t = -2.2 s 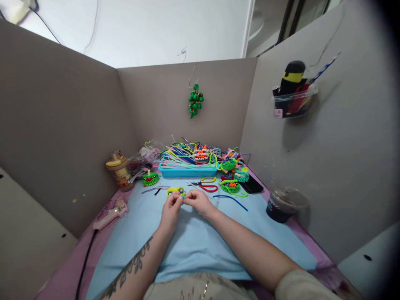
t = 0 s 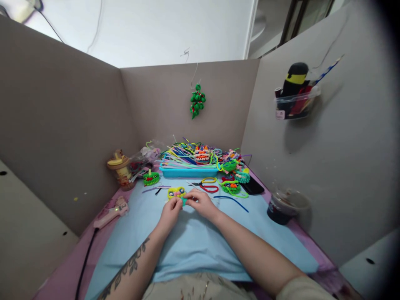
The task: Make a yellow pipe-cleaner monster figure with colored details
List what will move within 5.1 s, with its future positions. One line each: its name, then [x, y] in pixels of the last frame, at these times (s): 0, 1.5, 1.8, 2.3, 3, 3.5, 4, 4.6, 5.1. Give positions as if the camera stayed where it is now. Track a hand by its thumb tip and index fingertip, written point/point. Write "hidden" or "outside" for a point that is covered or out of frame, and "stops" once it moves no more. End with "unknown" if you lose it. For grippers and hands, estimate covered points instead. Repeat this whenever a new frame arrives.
left hand: [183, 200]/[181, 208] [181, 201]/[181, 208] [182, 202]/[182, 207] [182, 202]/[183, 207] [184, 201]/[183, 209] [184, 200]/[182, 210] [184, 201]/[183, 209] [185, 201]/[186, 197] [182, 200]/[182, 201]

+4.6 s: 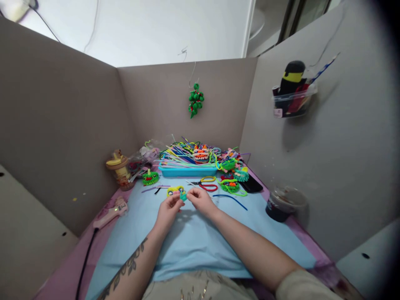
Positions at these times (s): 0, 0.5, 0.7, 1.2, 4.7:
pink hot glue gun: [112, 212] [112, 212] [112, 212] [112, 212] [110, 193]
left hand: [184, 200]/[185, 196] [181, 199]/[181, 200] [182, 199]/[182, 202] [183, 201]/[181, 208] [178, 196]/[177, 202]
right hand: [187, 195]/[189, 199] [186, 195]/[189, 200] [186, 196]/[189, 199] [188, 194]/[187, 199] [112, 212]/[107, 207]

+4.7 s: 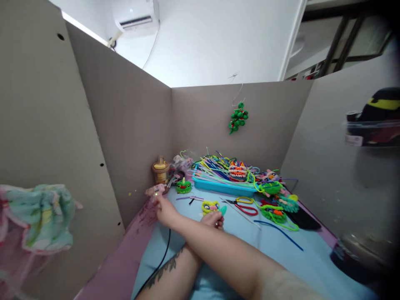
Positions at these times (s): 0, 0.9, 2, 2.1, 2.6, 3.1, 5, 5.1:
small teal pipe-cleaner piece: [223, 211] [183, 197] [194, 210] [194, 210] [194, 210] [194, 210] hidden [197, 210]
pink hot glue gun: [157, 193] [198, 180] [212, 219] [212, 220] [211, 219] [212, 218] [151, 214] [151, 214]
left hand: [223, 210]/[219, 217] [186, 203]/[187, 208] [192, 215]/[193, 217] [192, 215]/[193, 217] [192, 215]/[193, 217] [191, 214]/[193, 217] [196, 218]/[194, 221] [194, 212]/[193, 217]
right hand: [158, 211]/[154, 205] [188, 196]/[185, 191] [209, 230]/[201, 213] [208, 230]/[201, 214] [207, 230]/[200, 214] [209, 228]/[202, 215] [147, 240]/[149, 247] [173, 245]/[175, 250]

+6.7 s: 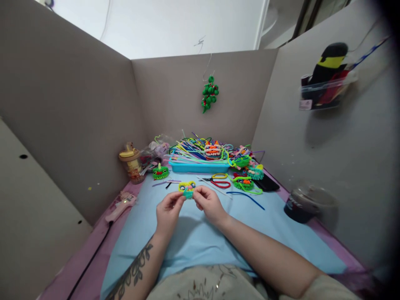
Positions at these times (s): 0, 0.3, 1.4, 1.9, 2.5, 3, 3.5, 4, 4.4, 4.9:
right hand: [193, 192]/[195, 198] [193, 192]/[195, 197] [194, 192]/[195, 198] [193, 194]/[195, 197] [193, 198]/[192, 192] [194, 201]/[195, 196] stops

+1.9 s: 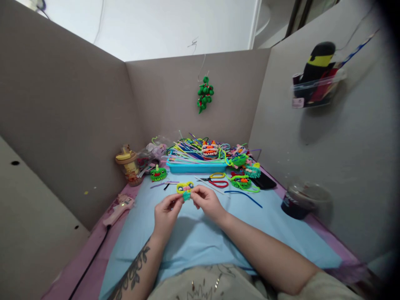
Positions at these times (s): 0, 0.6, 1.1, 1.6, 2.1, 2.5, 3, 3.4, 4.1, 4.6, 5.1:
small teal pipe-cleaner piece: [187, 197] [188, 199] [189, 200] [188, 202] [188, 202] stops
left hand: [182, 201]/[182, 197] [184, 201]/[185, 198] [184, 201]/[185, 199] [184, 201]/[184, 200] [185, 202]/[185, 200] [184, 203]/[185, 201] stops
right hand: [190, 194]/[192, 197] [191, 199]/[189, 193] [191, 202]/[192, 197] [192, 203]/[192, 198] [192, 204]/[193, 200] [192, 204]/[192, 200] [192, 203]/[192, 198] [192, 204]/[193, 200] [192, 204]/[193, 200] [192, 205]/[193, 202] [193, 208]/[193, 202]

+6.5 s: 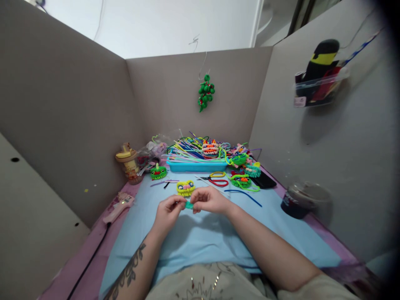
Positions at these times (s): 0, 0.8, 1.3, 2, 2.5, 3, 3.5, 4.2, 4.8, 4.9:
small teal pipe-cleaner piece: [189, 205] [189, 202] [189, 200] [189, 200] [189, 198] [188, 198] [187, 199] [157, 185] stops
left hand: [184, 203]/[186, 204] [185, 201]/[186, 201] [185, 200]/[186, 200] [185, 201]/[186, 199] [184, 201]/[186, 199] [188, 203]/[187, 198] [187, 203]/[186, 199] [159, 188]/[159, 187] stops
right hand: [193, 209]/[192, 204] [192, 204]/[192, 199] [192, 201]/[191, 193] [191, 199]/[192, 197] [191, 196]/[192, 195] [190, 196]/[191, 194] [191, 197]/[191, 195] [196, 185]/[196, 183] [193, 189]/[198, 188] [191, 191]/[199, 191]

